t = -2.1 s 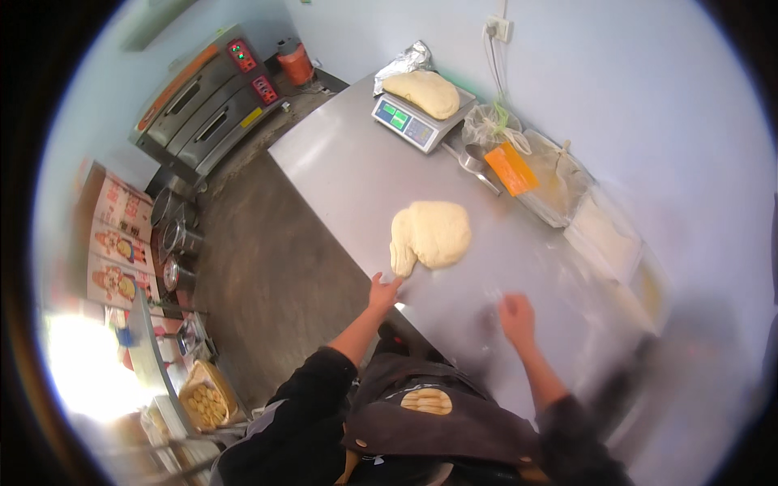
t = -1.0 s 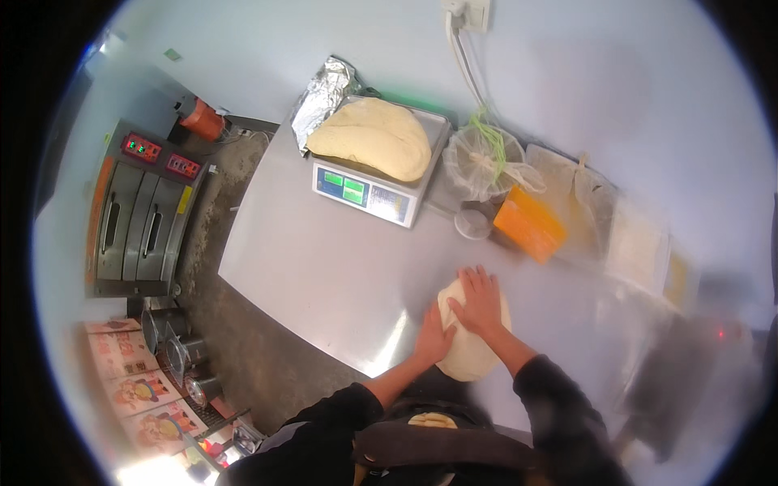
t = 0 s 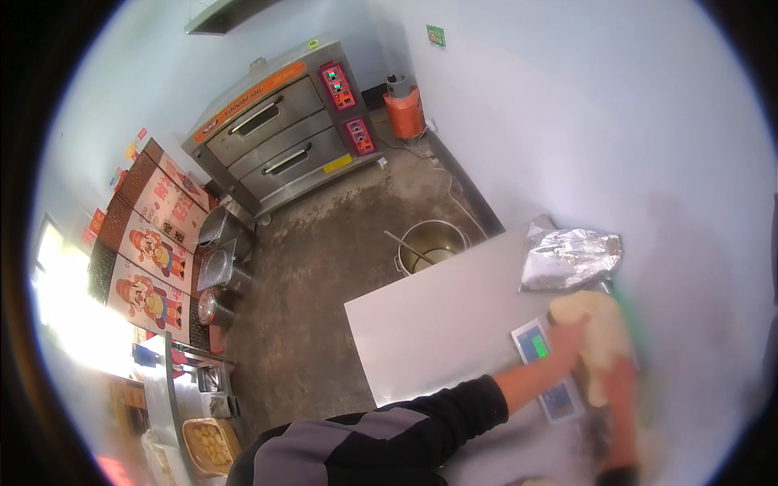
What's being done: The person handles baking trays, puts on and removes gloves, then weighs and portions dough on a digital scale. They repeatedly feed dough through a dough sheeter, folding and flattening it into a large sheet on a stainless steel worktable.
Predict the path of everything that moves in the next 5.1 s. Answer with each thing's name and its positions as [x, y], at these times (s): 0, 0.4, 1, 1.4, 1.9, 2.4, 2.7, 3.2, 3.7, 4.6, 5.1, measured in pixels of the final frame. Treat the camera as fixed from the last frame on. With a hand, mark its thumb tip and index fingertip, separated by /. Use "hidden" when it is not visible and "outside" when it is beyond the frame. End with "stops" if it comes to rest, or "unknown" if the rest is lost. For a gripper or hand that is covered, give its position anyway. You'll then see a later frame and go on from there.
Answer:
larger piece of pale dough: [596, 340] [600, 335] [636, 350] outside outside outside outside outside outside outside outside
left hand: [587, 317]/[573, 325] [581, 311]/[583, 322] [575, 375]/[585, 337] [570, 362]/[581, 328] outside/[540, 479] outside outside outside outside outside outside
right hand: [599, 375]/[614, 352] [589, 353]/[610, 323] [646, 350]/[659, 332] outside outside outside outside outside outside outside unknown

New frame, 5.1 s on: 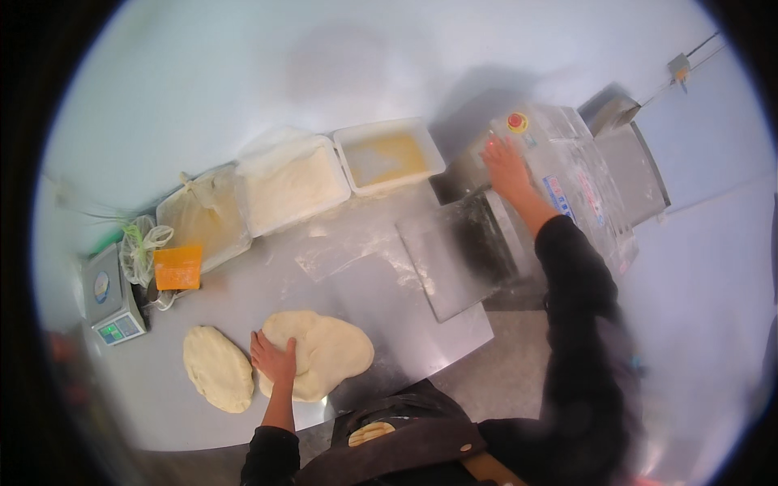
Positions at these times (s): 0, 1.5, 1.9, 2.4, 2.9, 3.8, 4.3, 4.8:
larger piece of pale dough: [314, 352] [491, 197] [655, 146] [592, 175] [586, 177] [499, 259] [452, 266] [376, 298]
left hand: [292, 342]/[259, 330] [704, 274]/[681, 194] [652, 141]/[646, 132] [461, 197]/[454, 199] [475, 228]/[483, 229] [457, 255]/[447, 250] [398, 286]/[392, 277] [263, 303]/[267, 297]
right hand: [493, 167]/[488, 149] [617, 233]/[595, 211] [714, 157]/[704, 146] [630, 172]/[646, 162] [623, 292]/[627, 285] [499, 353]/[495, 350] [464, 284]/[459, 289] [361, 333]/[353, 333]

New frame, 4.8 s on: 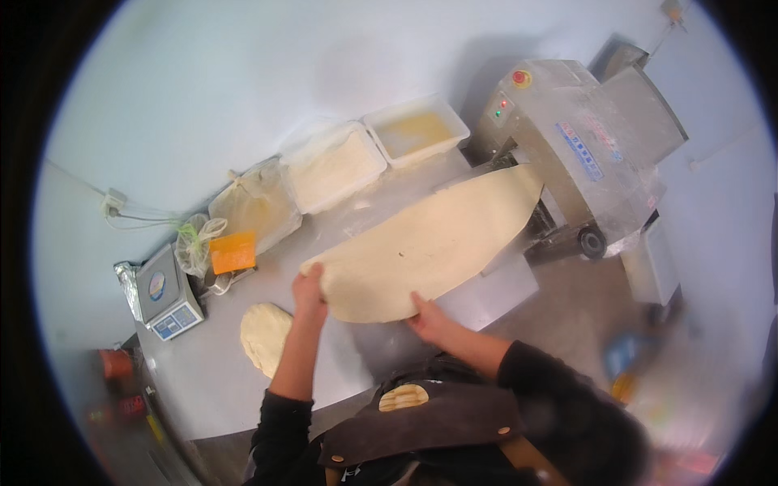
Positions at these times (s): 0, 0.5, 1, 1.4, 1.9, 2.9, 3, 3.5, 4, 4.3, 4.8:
larger piece of pale dough: [422, 245] [393, 270] [387, 278] [358, 291] [377, 296] [642, 78] [644, 79] [606, 134] [606, 134] [507, 202] [520, 205]
left hand: [320, 265]/[324, 261] [332, 292]/[329, 282] [394, 337]/[382, 319] [343, 338]/[324, 330] [343, 287]/[319, 286] [641, 37]/[633, 26] [643, 44]/[635, 32] [515, 64]/[514, 58] [516, 196]/[522, 194] [508, 200]/[504, 202] [493, 210]/[486, 208]
right hand: [413, 289]/[407, 292] [447, 264]/[459, 250] [467, 226]/[475, 228] [342, 304]/[343, 280] [382, 273]/[390, 243] [697, 101]/[692, 99] [695, 101]/[690, 102] [642, 251]/[642, 256] [570, 340]/[570, 344] [566, 342]/[567, 343] [531, 314]/[530, 314]

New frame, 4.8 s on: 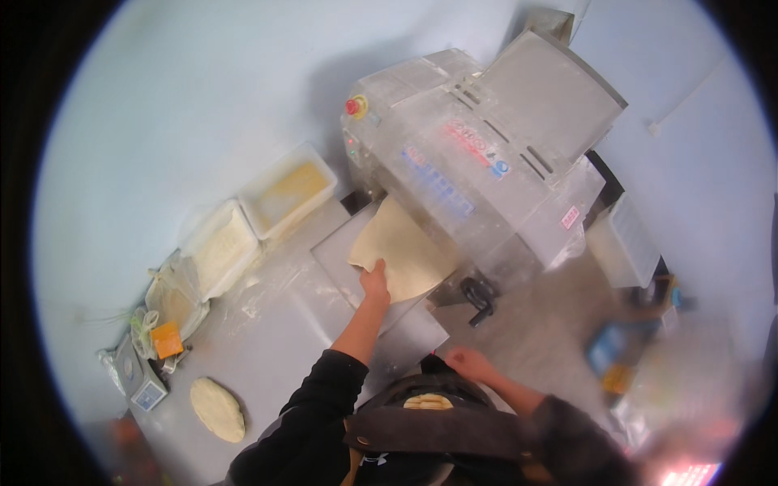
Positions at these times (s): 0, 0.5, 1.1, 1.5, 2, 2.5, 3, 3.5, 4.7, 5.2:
smaller piece of pale dough: [218, 409] [218, 409] [218, 409] [218, 409] [222, 408] [225, 407] [232, 403] [290, 361] stops
larger piece of pale dough: [404, 252] [375, 275] [269, 349] [278, 349] [188, 424] [193, 437] [187, 438] stops
left hand: [382, 259]/[377, 255] [324, 300]/[322, 292] [224, 385]/[226, 379] [251, 390]/[240, 388] [169, 427]/[172, 415] [177, 467]/[171, 468] [231, 420]/[227, 421] [288, 382]/[285, 385] [294, 385]/[301, 386] [282, 367]/[263, 364]
right hand: [448, 361]/[450, 359] [400, 298]/[395, 297] [310, 393]/[310, 390] [355, 291]/[369, 278] [208, 362]/[211, 348] [217, 400]/[212, 382] [234, 401]/[237, 385] [287, 358]/[292, 333] [275, 370]/[265, 346] [289, 359]/[283, 329]

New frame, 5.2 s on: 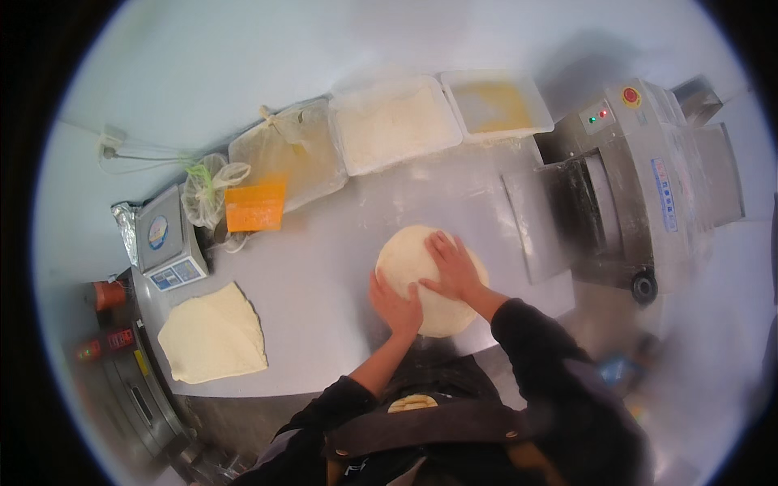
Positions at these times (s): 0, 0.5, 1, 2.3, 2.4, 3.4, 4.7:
smaller piece of pale dough: [430, 281] [428, 283] [434, 281] [434, 329] [402, 303] [386, 299] [432, 209]
left hand: [413, 285]/[384, 274] [426, 267]/[394, 237] [413, 257]/[388, 236] [409, 336]/[400, 319] [368, 310]/[353, 296] [373, 331]/[360, 330] [401, 261]/[398, 248]
right hand: [424, 278]/[431, 242] [435, 302]/[453, 272] [453, 212]/[460, 191] [487, 224]/[484, 225] [495, 235]/[494, 234] [724, 142]/[724, 133] [489, 227]/[493, 218]

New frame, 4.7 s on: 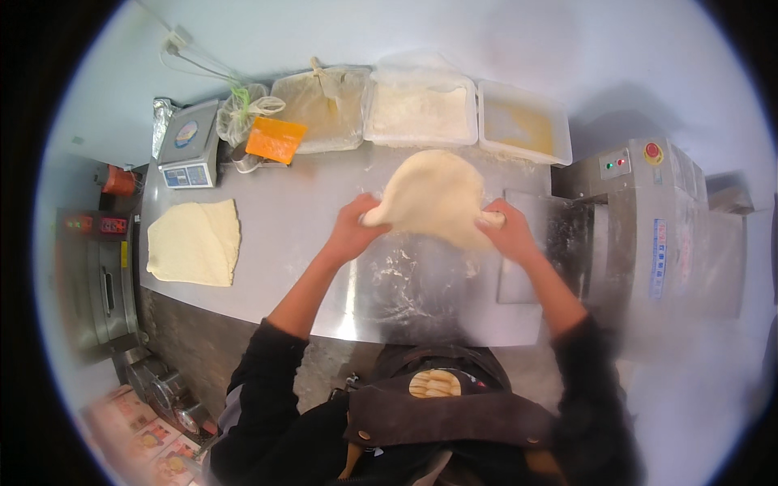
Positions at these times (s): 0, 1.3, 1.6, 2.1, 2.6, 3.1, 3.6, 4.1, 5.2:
smaller piece of pale dough: [434, 198] [435, 244] [430, 246] [624, 219] [724, 271] [694, 259] [687, 259] [602, 277] [557, 274]
left hand: [385, 228]/[387, 215] [437, 287]/[419, 250] [410, 232]/[382, 221] [587, 193]/[583, 177] [676, 186]/[673, 178] [556, 229]/[556, 236] [582, 233]/[581, 236] [561, 244]/[561, 235] [401, 216]/[403, 209]
right hand: [477, 228]/[484, 222] [455, 225]/[479, 202] [462, 236]/[480, 231] [692, 268]/[695, 242] [755, 254]/[758, 253] [713, 252]/[719, 248] [692, 358]/[691, 357] [540, 382]/[540, 379] [492, 280]/[488, 279]

